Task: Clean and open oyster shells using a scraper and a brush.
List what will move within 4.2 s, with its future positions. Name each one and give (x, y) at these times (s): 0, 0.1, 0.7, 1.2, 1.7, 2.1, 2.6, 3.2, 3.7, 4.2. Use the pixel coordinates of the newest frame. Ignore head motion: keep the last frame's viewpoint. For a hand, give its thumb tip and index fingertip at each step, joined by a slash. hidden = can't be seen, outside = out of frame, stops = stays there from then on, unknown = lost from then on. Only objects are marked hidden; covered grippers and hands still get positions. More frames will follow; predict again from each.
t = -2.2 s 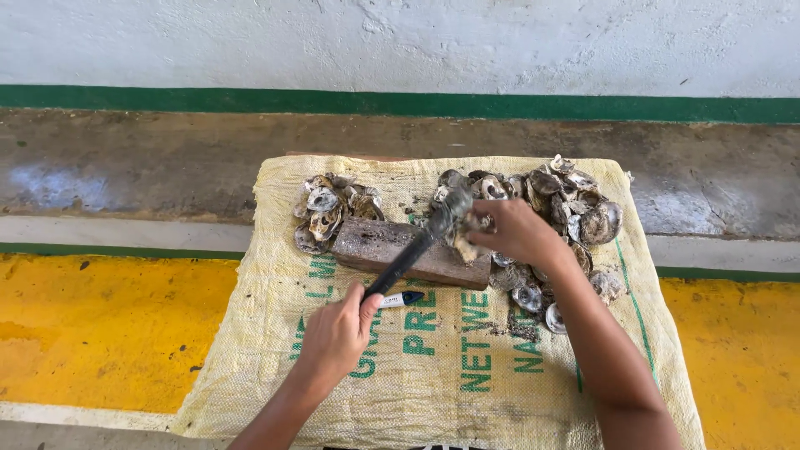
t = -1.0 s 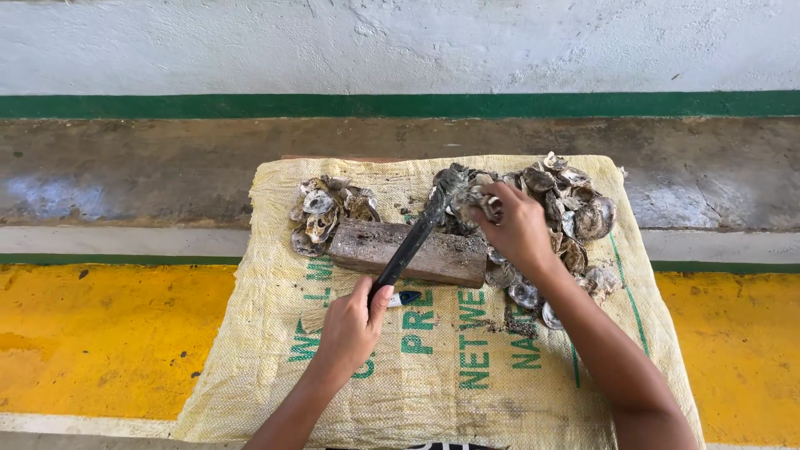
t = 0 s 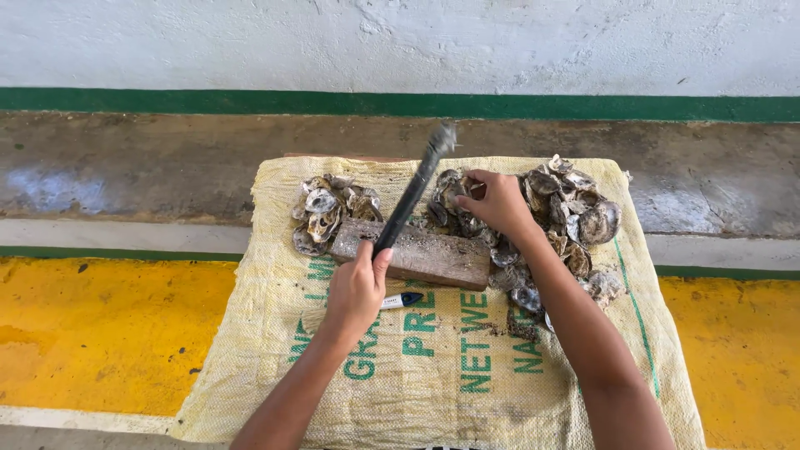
black-handled metal scraper tool: (411, 196) (409, 189) (407, 184) (414, 210) (398, 181) (403, 193) (400, 197) (405, 209) (379, 165) (403, 206)
left hand: (389, 252)/(379, 259) (385, 249)/(377, 253) (387, 254)/(373, 258) (391, 260)/(374, 269) (379, 249)/(370, 255) (375, 249)/(369, 258) (378, 254)/(365, 268) (383, 258)/(367, 270) (366, 235)/(358, 248) (380, 253)/(367, 266)
right hand: (459, 198)/(468, 171) (458, 198)/(467, 172) (453, 202)/(461, 176) (452, 201)/(458, 181) (448, 204)/(455, 180) stops

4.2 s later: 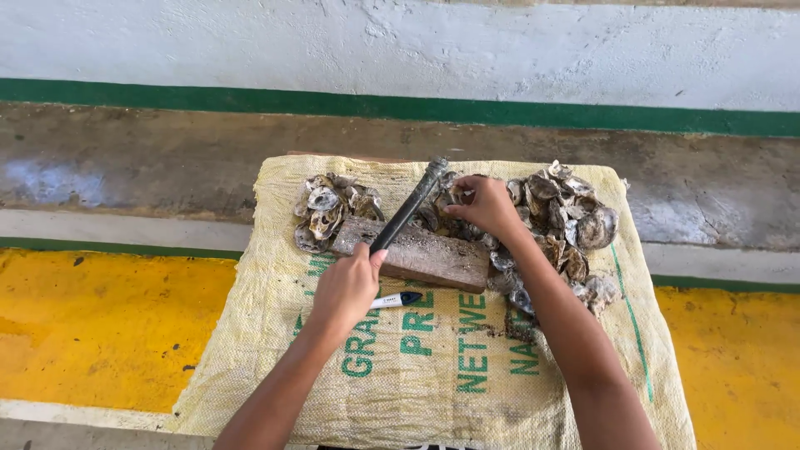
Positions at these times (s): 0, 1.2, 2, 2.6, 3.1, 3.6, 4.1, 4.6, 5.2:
black-handled metal scraper tool: (406, 209) (377, 158) (405, 215) (391, 168) (403, 197) (403, 219) (379, 233) (415, 225) (423, 208)
gray-white oyster shell: (448, 200) (448, 202) (447, 205) (447, 205) (448, 206) (448, 208) (477, 198) (501, 234) (511, 213)
left hand: (382, 254)/(369, 267) (365, 234)/(360, 248) (379, 249)/(369, 267) (370, 241)/(360, 255) (372, 247)/(361, 255) (375, 265)/(363, 270) (350, 283)/(338, 290) (387, 283)/(369, 267) (405, 269)/(381, 249)
right hand: (448, 212)/(458, 187) (448, 216)/(458, 191) (448, 215)/(457, 190) (448, 217)/(455, 191) (447, 218)/(457, 191) (450, 219)/(459, 193) (494, 212)/(497, 188) (523, 241)/(507, 210) (509, 229)/(493, 203)

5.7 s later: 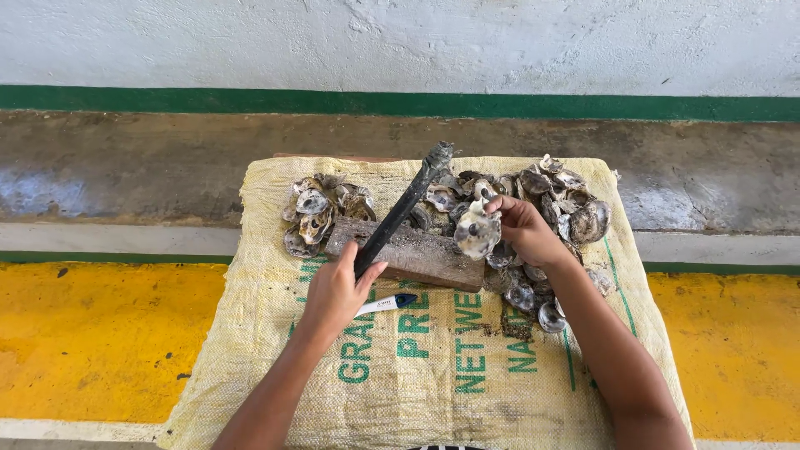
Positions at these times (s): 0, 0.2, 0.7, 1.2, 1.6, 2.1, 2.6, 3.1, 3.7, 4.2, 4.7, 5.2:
black-handled metal scraper tool: (400, 211) (386, 231) (391, 261) (401, 266) (401, 266) (398, 266) (412, 276) (401, 271) (418, 283) (390, 285) (397, 276) (410, 277)
gray-white oyster shell: (478, 231) (476, 238) (468, 229) (480, 237) (494, 244) (481, 258) (482, 241) (475, 235) (494, 236) (466, 237) (474, 234) (479, 235)
left hand: (384, 265)/(361, 262) (368, 287)/(348, 284) (371, 324)/(353, 323) (383, 326)/(367, 322) (382, 325)/(366, 320) (376, 324)/(359, 319) (385, 334)/(370, 322) (378, 328)/(364, 328) (395, 335)/(378, 337) (374, 335)/(362, 332) (380, 332)/(371, 320) (388, 332)/(375, 328)
right hand: (491, 231)/(487, 212) (497, 240)/(485, 223) (484, 235)/(480, 216) (498, 229)/(497, 215) (486, 233)/(487, 216) (485, 255)/(475, 227) (492, 218)/(483, 224) (474, 259)/(481, 218) (493, 272)/(505, 216) (459, 276)/(474, 210) (467, 273)/(490, 209) (472, 271)/(495, 211)

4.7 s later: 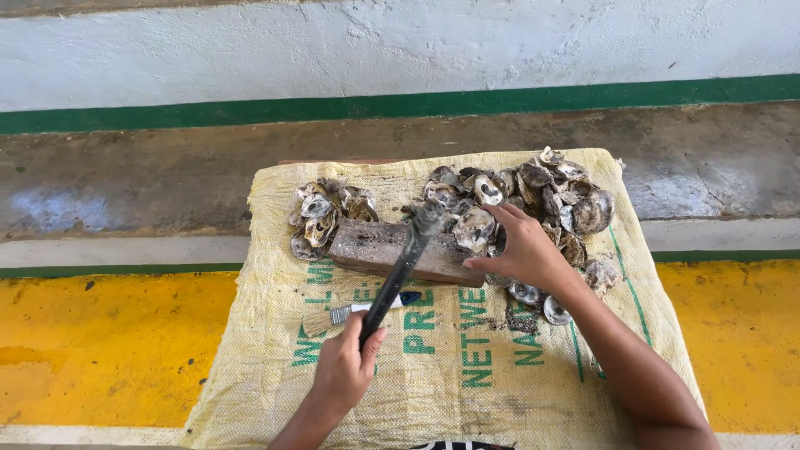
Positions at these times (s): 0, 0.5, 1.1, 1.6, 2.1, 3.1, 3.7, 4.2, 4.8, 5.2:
black-handled metal scraper tool: (399, 274) (412, 274) (418, 274) (415, 277) (411, 269) (422, 278) (425, 279) (401, 266) stops
left hand: (383, 329)/(375, 318) (392, 330)/(380, 326) (393, 333)/(378, 334) (391, 334)/(382, 324) (391, 330)/(377, 330) (396, 333)/(378, 333) (400, 335)/(384, 334) (390, 328)/(380, 318) (387, 332)/(379, 330) (387, 331)/(376, 323)

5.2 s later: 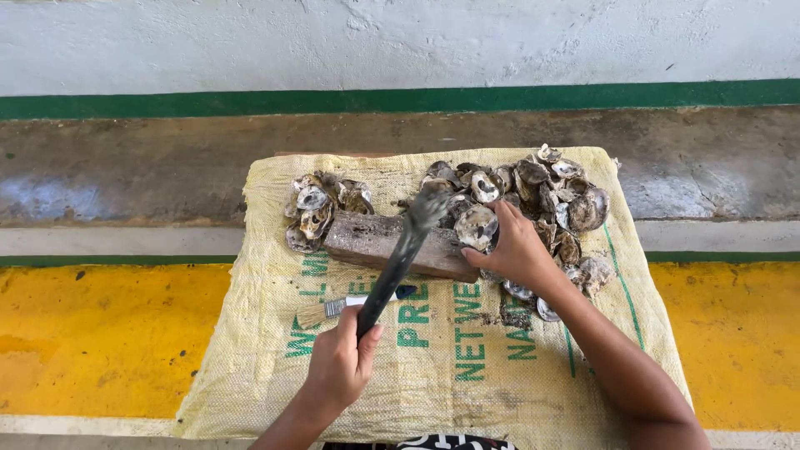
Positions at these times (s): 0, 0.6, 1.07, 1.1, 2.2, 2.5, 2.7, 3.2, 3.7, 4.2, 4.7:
black-handled metal scraper tool: (395, 266) (396, 267) (417, 272) (414, 270) (413, 276) (417, 270) (400, 268) (416, 273) (396, 263) (413, 276) (404, 269)
left hand: (383, 325)/(372, 317) (383, 327)/(370, 320) (389, 330)/(373, 329) (389, 329)/(372, 328) (387, 326)/(374, 324) (383, 327)/(374, 320) (384, 329)/(374, 319) (388, 331)/(373, 334) (382, 326)/(371, 327) (387, 329)/(373, 329) (382, 329)/(367, 327)

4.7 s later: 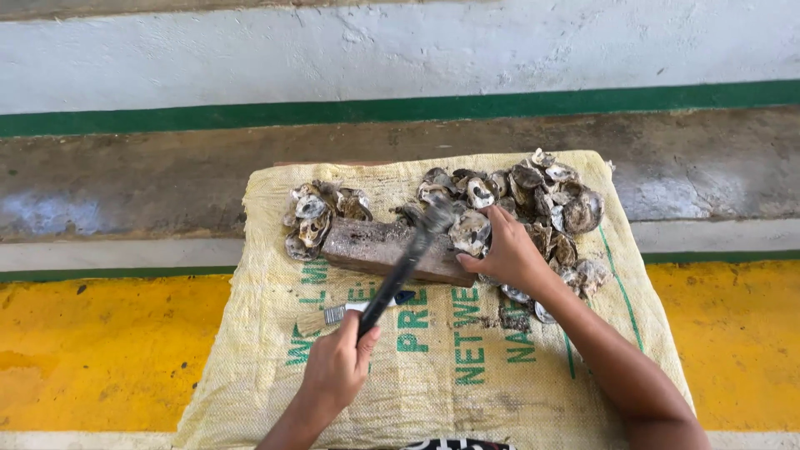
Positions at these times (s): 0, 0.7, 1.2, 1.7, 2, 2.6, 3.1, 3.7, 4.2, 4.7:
black-handled metal scraper tool: (401, 270) (406, 271) (396, 274) (413, 269) (407, 244) (461, 209) (460, 189) (418, 245) (404, 253) (407, 256)
gray-white oyster shell: (470, 233) (470, 232) (470, 229) (481, 222) (506, 226) (517, 201) (502, 205) (489, 213) (468, 213) (467, 211)
brown wooden block: (399, 252) (399, 252) (399, 252) (399, 252) (399, 252) (398, 251) (404, 235) stops
left hand: (379, 330)/(364, 328) (384, 332)/(369, 332) (375, 328)/(364, 321) (388, 323)/(377, 322) (383, 297)/(369, 296) (414, 278)/(406, 229) (431, 262)/(415, 214) (397, 286)/(382, 290) (386, 302)/(375, 305) (384, 302)/(378, 306)
right hand: (460, 258)/(484, 211) (461, 257)/(485, 212) (457, 258)/(482, 215) (462, 253)/(496, 201) (498, 250)/(507, 198) (501, 235)/(531, 176) (486, 239)/(510, 185) (474, 246)/(499, 194) (450, 242)/(481, 191) (448, 243)/(481, 192)

